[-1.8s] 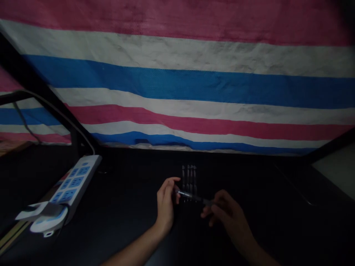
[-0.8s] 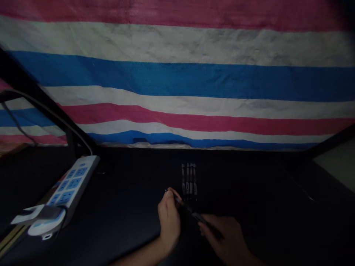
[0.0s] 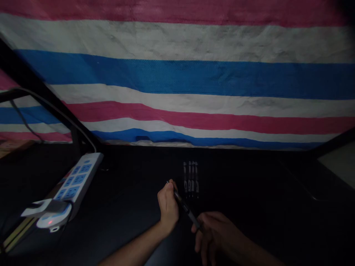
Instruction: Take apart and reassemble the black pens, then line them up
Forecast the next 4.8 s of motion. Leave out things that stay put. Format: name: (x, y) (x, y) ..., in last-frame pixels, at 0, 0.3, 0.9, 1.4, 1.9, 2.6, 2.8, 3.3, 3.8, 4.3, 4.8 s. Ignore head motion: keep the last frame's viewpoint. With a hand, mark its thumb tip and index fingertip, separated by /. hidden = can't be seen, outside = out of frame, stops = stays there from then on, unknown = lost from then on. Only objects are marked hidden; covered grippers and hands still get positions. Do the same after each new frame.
left hand: (170, 181)/(176, 196) (172, 183)/(177, 198) (171, 183)/(177, 196) (171, 181)/(176, 196) (171, 180)/(176, 194) (160, 174)/(168, 185) (167, 178)/(173, 191) (173, 184)/(178, 196) stops
right hand: (198, 214)/(194, 232) (196, 229)/(197, 225) (198, 220)/(194, 229) (199, 223)/(196, 228) (200, 239)/(202, 229) (203, 238)/(205, 227) (202, 234)/(205, 226) (199, 223)/(206, 220) (198, 221)/(201, 221) (201, 211)/(198, 224) (198, 218)/(201, 228)

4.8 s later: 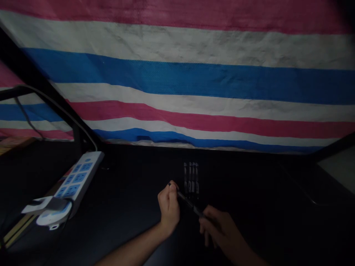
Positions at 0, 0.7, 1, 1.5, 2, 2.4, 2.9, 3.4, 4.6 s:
black pen: (189, 203) (189, 205) (193, 199) (184, 183) (182, 183) (180, 182) (179, 180) (181, 181) (195, 182)
black pen: (186, 180) (186, 180) (186, 180) (186, 180) (186, 180) (186, 180) (186, 180) (186, 180) (201, 182)
black pen: (190, 180) (190, 180) (190, 180) (190, 180) (190, 180) (190, 180) (190, 180) (190, 180) (203, 182)
black pen: (194, 180) (194, 180) (194, 180) (194, 180) (194, 180) (194, 180) (194, 180) (194, 180) (205, 181)
black pen: (197, 180) (197, 180) (197, 180) (197, 180) (197, 180) (197, 180) (197, 180) (197, 180) (208, 182)
left hand: (173, 184)/(178, 197) (174, 187)/(181, 199) (189, 192)/(191, 180) (185, 175)/(180, 161) (182, 173)/(178, 163) (181, 170)/(176, 161) (180, 169)/(175, 157) (176, 175)/(180, 165) (195, 203)/(197, 187)
right hand: (198, 218)/(201, 229) (199, 221)/(199, 233) (199, 213)/(197, 219) (208, 197)/(203, 200) (207, 197)/(203, 201) (207, 197)/(204, 201) (209, 196)/(205, 199) (215, 187)/(211, 189) (216, 194)/(210, 181)

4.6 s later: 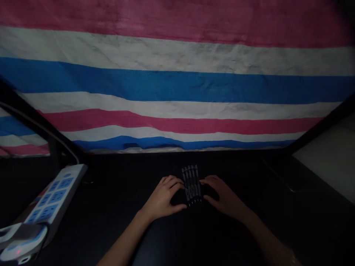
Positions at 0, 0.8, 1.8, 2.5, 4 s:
left hand: (186, 207)/(187, 191) (192, 210)/(190, 186) (172, 190)/(173, 198) (178, 194)/(183, 192) (181, 194)/(191, 189)
right hand: (207, 196)/(199, 183) (204, 205)/(197, 183) (210, 188)/(205, 184) (211, 189)/(206, 187) (213, 187)/(205, 183)

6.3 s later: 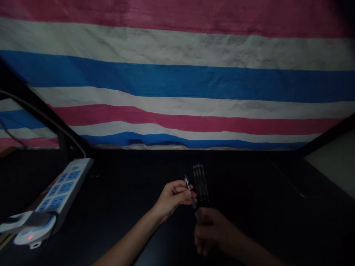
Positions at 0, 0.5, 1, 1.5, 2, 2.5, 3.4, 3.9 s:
black pen: (192, 199) (192, 203) (190, 203) (189, 203) (186, 204) (186, 205) (188, 201) (188, 202)
left hand: (193, 192)/(193, 189) (191, 190)/(190, 187) (190, 189)/(189, 186) (190, 188)/(187, 187) (181, 180)/(179, 180) (182, 180)/(179, 180) (189, 191)/(184, 186) (188, 191)/(183, 187)
right hand: (193, 229)/(196, 226) (195, 212)/(189, 224) (194, 221)/(190, 222) (194, 225)/(192, 225) (193, 246)/(196, 238) (194, 246)/(195, 238) (192, 226)/(194, 225) (193, 221)/(192, 228)

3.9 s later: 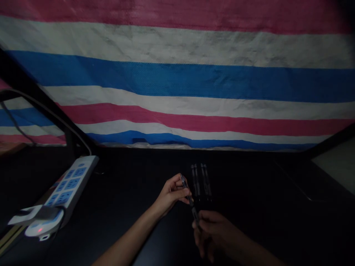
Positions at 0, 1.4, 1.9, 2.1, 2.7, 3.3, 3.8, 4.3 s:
black pen: (191, 202) (192, 199) (191, 201) (190, 196) (187, 194) (186, 193) (185, 184) (190, 183)
left hand: (192, 191)/(186, 186) (193, 194)/(187, 189) (193, 195)/(190, 190) (191, 187)/(189, 180) (189, 182)/(183, 169) (187, 180)/(183, 168) (185, 176)/(182, 163) (188, 188)/(195, 187)
right hand: (196, 221)/(195, 228) (195, 222)/(196, 228) (197, 219)/(195, 229) (199, 211)/(193, 215) (199, 212)/(194, 218) (200, 217)/(194, 220) (204, 212)/(194, 213) (201, 201)/(195, 201)

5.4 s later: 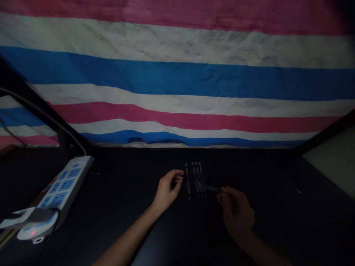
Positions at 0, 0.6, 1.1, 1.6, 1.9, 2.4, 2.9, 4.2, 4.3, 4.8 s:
black pen: (209, 188) (185, 192) (187, 200) (188, 199) (186, 200) (186, 201) (186, 201) (182, 202) (182, 202) (186, 202)
left hand: (181, 180)/(185, 175) (171, 173)/(183, 178) (181, 178)/(188, 188) (181, 179)/(188, 189) (179, 178)/(186, 188) (180, 177)/(187, 188) (181, 177)/(187, 188) (170, 168)/(177, 177) (170, 168)/(177, 177) (180, 176)/(186, 187)
right hand: (223, 193)/(222, 189) (199, 206)/(204, 212) (193, 215)/(188, 226) (193, 219)/(194, 224) (191, 221)/(190, 223) (192, 218)/(190, 223) (193, 219)/(188, 221) (194, 244)/(193, 234) (194, 245)/(194, 235) (192, 234)/(194, 229)

